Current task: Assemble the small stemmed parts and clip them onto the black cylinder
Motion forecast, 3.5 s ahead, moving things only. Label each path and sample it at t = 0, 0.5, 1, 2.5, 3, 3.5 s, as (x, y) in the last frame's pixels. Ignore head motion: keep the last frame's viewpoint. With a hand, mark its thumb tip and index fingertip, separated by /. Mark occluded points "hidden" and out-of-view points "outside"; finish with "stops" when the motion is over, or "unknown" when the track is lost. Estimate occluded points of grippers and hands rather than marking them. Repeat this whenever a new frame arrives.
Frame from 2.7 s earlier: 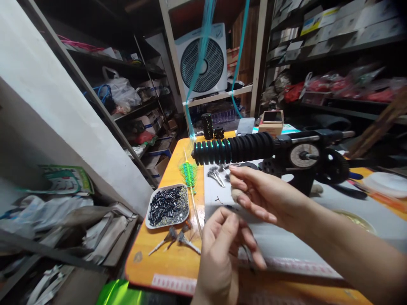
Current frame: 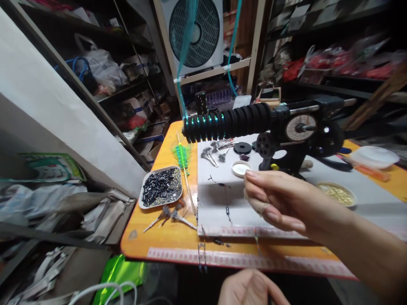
thin fishing line with small fittings: (256, 237) (257, 237) (253, 239) (256, 251) (259, 256) (259, 236)
right hand: (244, 171)/(263, 199) (245, 171)/(266, 199) (248, 176)/(239, 196) (246, 169)/(268, 195) (248, 167)/(271, 192) (260, 156)/(293, 192)

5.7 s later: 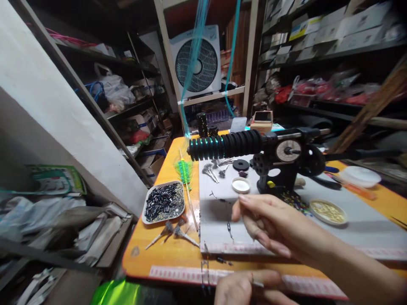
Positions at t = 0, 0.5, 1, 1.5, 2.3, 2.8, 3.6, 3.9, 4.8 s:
black ribbed spool cylinder: (225, 145) (226, 145) (226, 151) (222, 150) (223, 152) (227, 152) (226, 153) stops
thin fishing line with small fittings: (253, 278) (219, 223) (189, 174) hidden hidden hidden hidden hidden hidden
right hand: (236, 196)/(232, 222) (236, 124)/(235, 121) (239, 137)/(237, 137) (224, 144)/(224, 143) (225, 145)/(227, 140) (223, 147)/(224, 144) (219, 140)/(220, 137) (219, 144)/(220, 141) (220, 143)/(222, 140)

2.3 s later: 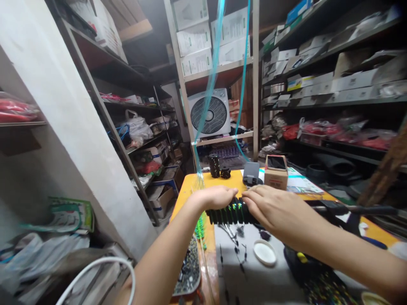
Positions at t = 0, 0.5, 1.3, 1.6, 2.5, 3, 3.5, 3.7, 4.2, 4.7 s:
left hand: (243, 195)/(239, 197) (237, 192)/(235, 200) (236, 195)/(235, 199) (235, 195)/(233, 198) (241, 195)/(238, 196) (223, 192)/(230, 191) (222, 191)/(228, 195) (222, 191)/(228, 196) (221, 187)/(224, 190) (219, 190)/(235, 197)
right hand: (245, 208)/(246, 201) (242, 205)/(242, 200) (238, 199)/(238, 194) (238, 202)/(238, 197) (238, 202)/(241, 197) (230, 195)/(227, 188) (234, 208)/(234, 212) (232, 204)/(230, 207) (248, 206)/(245, 196) (242, 200)/(242, 193)

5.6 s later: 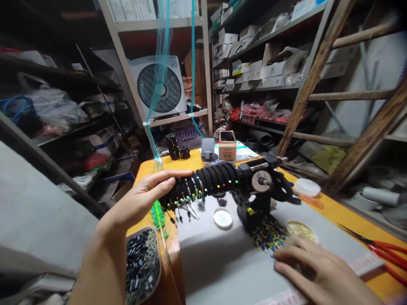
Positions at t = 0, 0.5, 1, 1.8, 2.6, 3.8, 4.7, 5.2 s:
black ribbed spool cylinder: (200, 184) (201, 184) (199, 184) (190, 190) (185, 190) (188, 187) (193, 187) (195, 185)
small colored-head pin: (275, 258) (254, 234) (225, 200) (180, 183) (180, 189) (184, 191) (198, 190) hidden
left hand: (177, 180)/(189, 170) (177, 178)/(191, 170) (175, 173)/(190, 171) (175, 173)/(190, 170) (173, 174)/(184, 178) stops

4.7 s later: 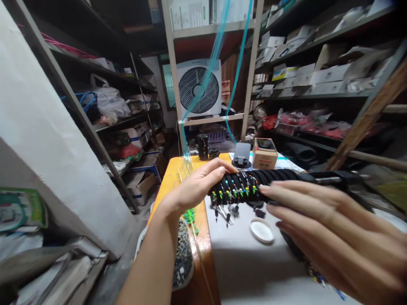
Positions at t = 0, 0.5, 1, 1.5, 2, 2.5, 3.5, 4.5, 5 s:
black ribbed spool cylinder: (251, 185) (253, 183) (260, 183) (263, 183) (265, 184) (264, 182) (258, 186) (255, 181) (256, 183)
small colored-head pin: hidden hidden hidden hidden (319, 276) (292, 202) (251, 182) (247, 186) (249, 188)
left hand: (229, 167)/(239, 175) (229, 166)/(238, 174) (240, 176)/(248, 174) (244, 190)/(252, 173) (243, 206)/(249, 176) (249, 196)/(250, 176) stops
right hand: (289, 231)/(259, 218) (263, 221)/(243, 193) (339, 254)/(314, 228) (324, 275)/(322, 283) (325, 278)/(320, 281) (304, 212)/(299, 205) (268, 180)/(270, 182) (267, 215)/(252, 207) (283, 233)/(251, 210)

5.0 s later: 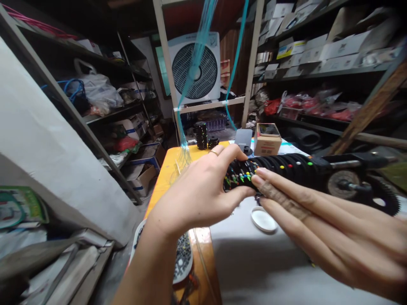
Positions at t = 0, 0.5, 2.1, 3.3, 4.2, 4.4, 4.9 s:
small colored-head pin: (251, 178) (260, 175) hidden hidden hidden hidden hidden
left hand: (254, 187)/(251, 165) (251, 190)/(248, 161) (237, 210)/(235, 160) (216, 197)/(236, 170) (220, 192)/(223, 172) (219, 187)/(222, 171) (217, 185)/(221, 169)
right hand: (293, 229)/(254, 205) (290, 195)/(264, 186) unknown

